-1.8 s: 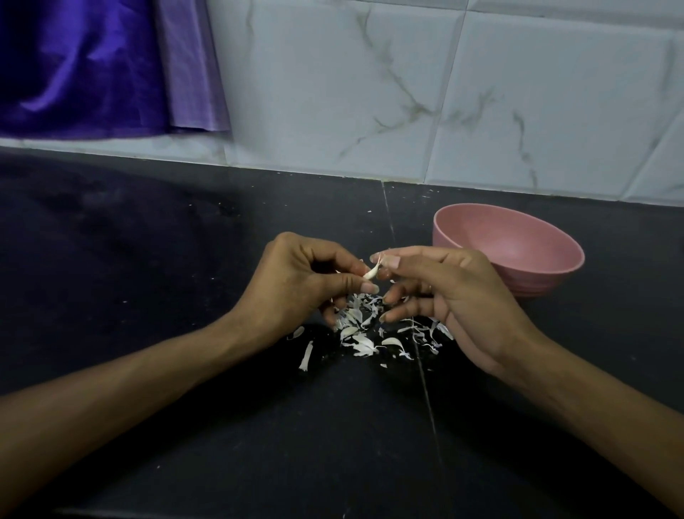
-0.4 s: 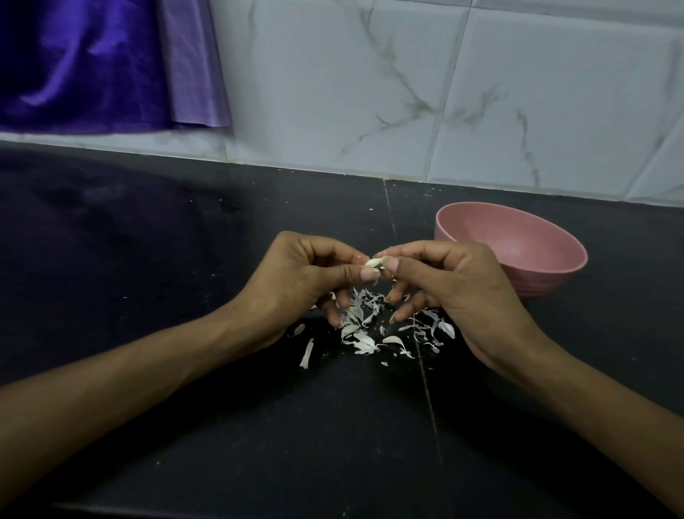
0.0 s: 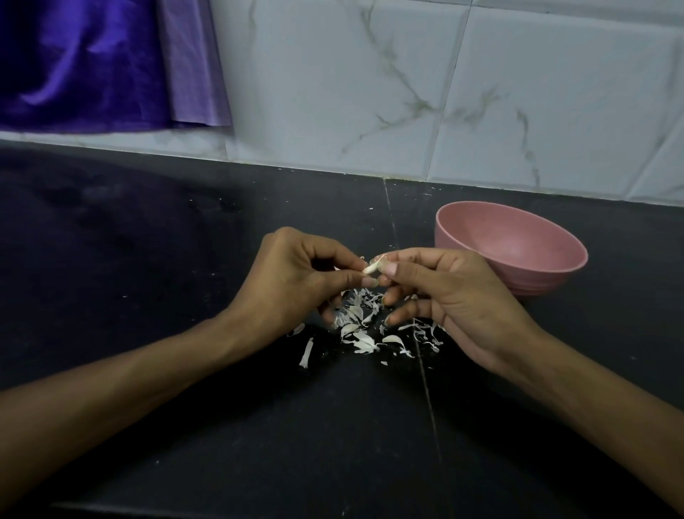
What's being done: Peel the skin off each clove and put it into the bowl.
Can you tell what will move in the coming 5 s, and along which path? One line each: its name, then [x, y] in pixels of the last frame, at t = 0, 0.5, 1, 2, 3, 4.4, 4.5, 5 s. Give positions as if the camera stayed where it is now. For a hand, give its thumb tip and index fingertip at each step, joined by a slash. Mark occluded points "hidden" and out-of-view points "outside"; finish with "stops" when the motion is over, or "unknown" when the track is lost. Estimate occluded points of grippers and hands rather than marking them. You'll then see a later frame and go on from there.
left hand: [378, 276]/[369, 271] [382, 282]/[371, 277] [374, 272]/[377, 278] [381, 286]/[368, 275] [384, 283]/[368, 271] [376, 271]/[372, 263] [382, 280]/[365, 266] [374, 261]/[368, 268]
right hand: [386, 270]/[371, 271] [380, 270]/[371, 271] [394, 255]/[381, 247] [382, 267]/[370, 262] [382, 275]/[373, 270] [387, 272]/[374, 268] [390, 269]/[375, 264] [390, 260]/[384, 258]

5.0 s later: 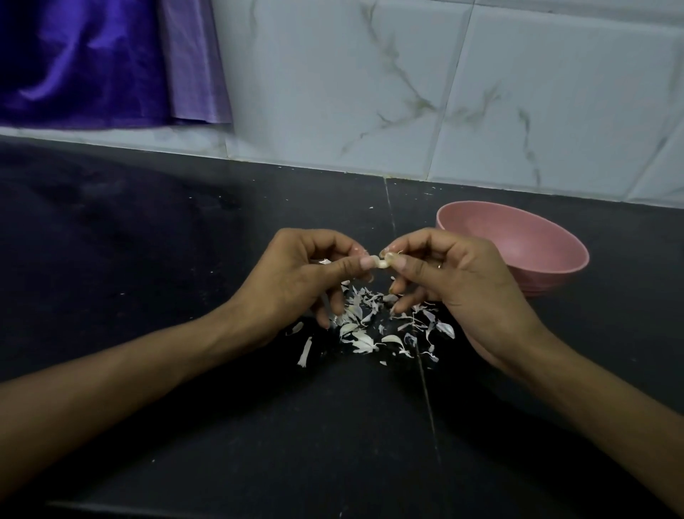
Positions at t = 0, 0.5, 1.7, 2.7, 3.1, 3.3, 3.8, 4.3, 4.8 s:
small garlic clove: [382, 262] [383, 268] [381, 270] [377, 276] [378, 275] [379, 277] [384, 267] [386, 265] [378, 273]
left hand: [373, 260]/[367, 267] [377, 260]/[375, 274] [373, 259]/[367, 276] [372, 261]/[369, 281] [371, 266]/[367, 283] [371, 269]/[370, 285] [363, 254]/[359, 271] [365, 279]/[356, 259] [375, 274]/[369, 271]
right hand: [389, 260]/[383, 257] [385, 271]/[386, 262] [388, 274]/[377, 254] [380, 282]/[365, 267] [386, 281]/[369, 273] [387, 282]/[370, 273] [394, 275]/[378, 269] [391, 277]/[379, 264] [382, 286]/[376, 270]

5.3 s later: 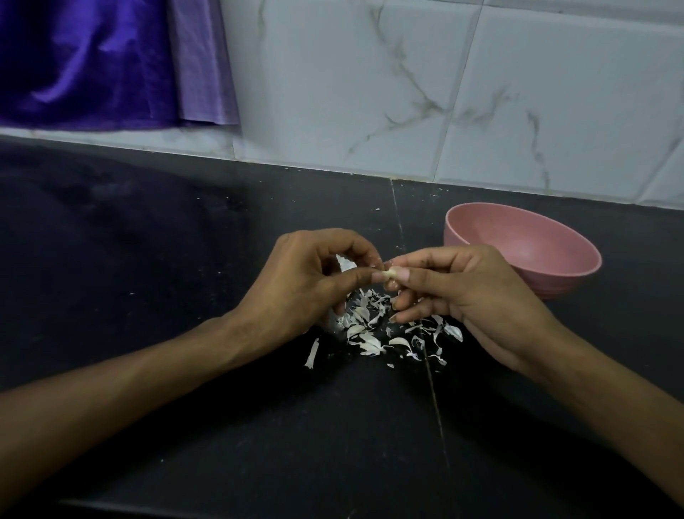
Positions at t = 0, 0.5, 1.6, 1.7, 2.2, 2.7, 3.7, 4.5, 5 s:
small garlic clove: [390, 274] [391, 264] [384, 287] [387, 285] [393, 273] [389, 268] [383, 269] [387, 271] [386, 275]
left hand: [386, 274]/[380, 271] [382, 264]/[375, 269] [385, 277]/[369, 282] [388, 280]/[374, 281] [391, 279]/[379, 278] [365, 280]/[383, 249] [384, 274]/[382, 273] [376, 269]/[392, 270] [376, 274]/[388, 275]
right hand: [398, 275]/[383, 272] [398, 272]/[382, 268] [387, 288]/[389, 304] [392, 288]/[396, 303] [396, 281]/[399, 293] [394, 277]/[390, 280] [393, 275]/[384, 267] [397, 274]/[385, 261] [388, 282]/[383, 262]

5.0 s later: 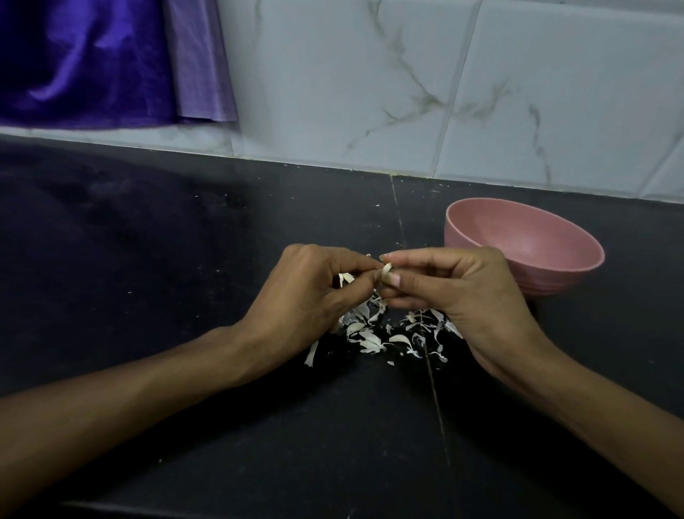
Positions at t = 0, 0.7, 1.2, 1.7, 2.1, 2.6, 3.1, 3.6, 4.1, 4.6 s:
left hand: [376, 271]/[388, 271] [381, 268]/[389, 266] [374, 262]/[379, 269] [376, 264]/[386, 266] [380, 271]/[391, 266] [378, 268]/[383, 267] [369, 254]/[373, 262] [384, 270]/[388, 267] [376, 264]/[377, 269] [375, 272]/[378, 274]
right hand: [388, 279]/[383, 259] [390, 277]/[381, 265] [390, 275]/[382, 263] [393, 275]/[384, 262] [393, 275]/[398, 246] [386, 276]/[407, 242] [394, 272]/[402, 243] [386, 279]/[397, 239] [388, 278]/[392, 241] [392, 270]/[381, 258]

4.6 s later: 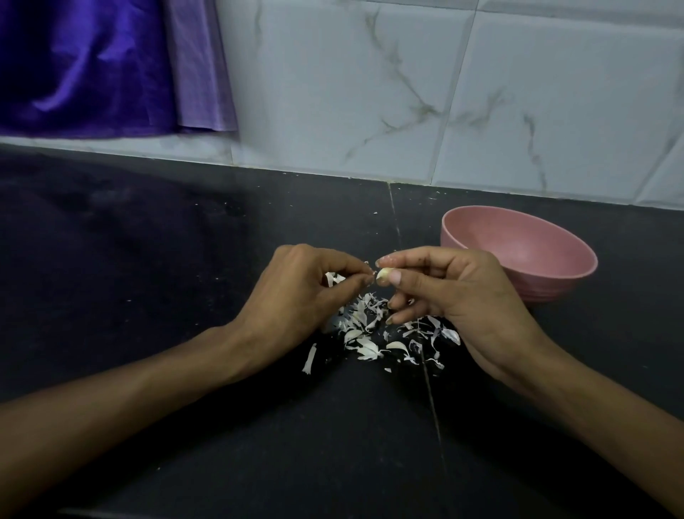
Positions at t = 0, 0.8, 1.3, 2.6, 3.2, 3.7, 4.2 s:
left hand: [372, 279]/[375, 281] [367, 281]/[370, 277] [382, 284]/[369, 272] [385, 270]/[370, 271] [383, 274]/[375, 277] [381, 278]/[367, 264] [378, 271]/[381, 275]
right hand: [388, 278]/[378, 266] [392, 274]/[382, 262] [391, 279]/[374, 275] [389, 287]/[364, 285] [394, 280]/[373, 278] [397, 271]/[380, 270] [393, 280]/[386, 270]

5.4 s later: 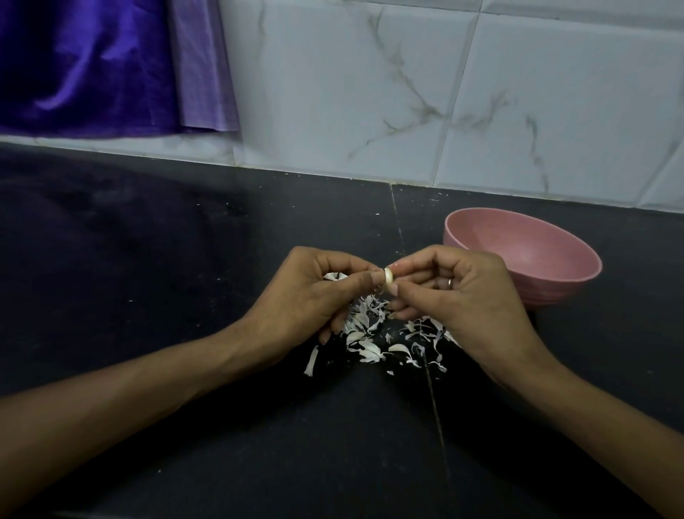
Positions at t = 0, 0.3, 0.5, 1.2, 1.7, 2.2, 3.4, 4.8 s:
left hand: [386, 272]/[393, 286] [392, 281]/[391, 291] [387, 283]/[385, 296] [379, 270]/[386, 282] [384, 289]/[385, 299] [382, 290]/[379, 299] [376, 277]/[373, 287] [372, 269]/[345, 277]
right hand: [388, 286]/[389, 276] [388, 293]/[388, 287] [384, 296]/[383, 290] [388, 283]/[389, 273] [388, 304]/[387, 297] [386, 301]/[389, 295] [389, 289]/[384, 282] [391, 285]/[387, 270]

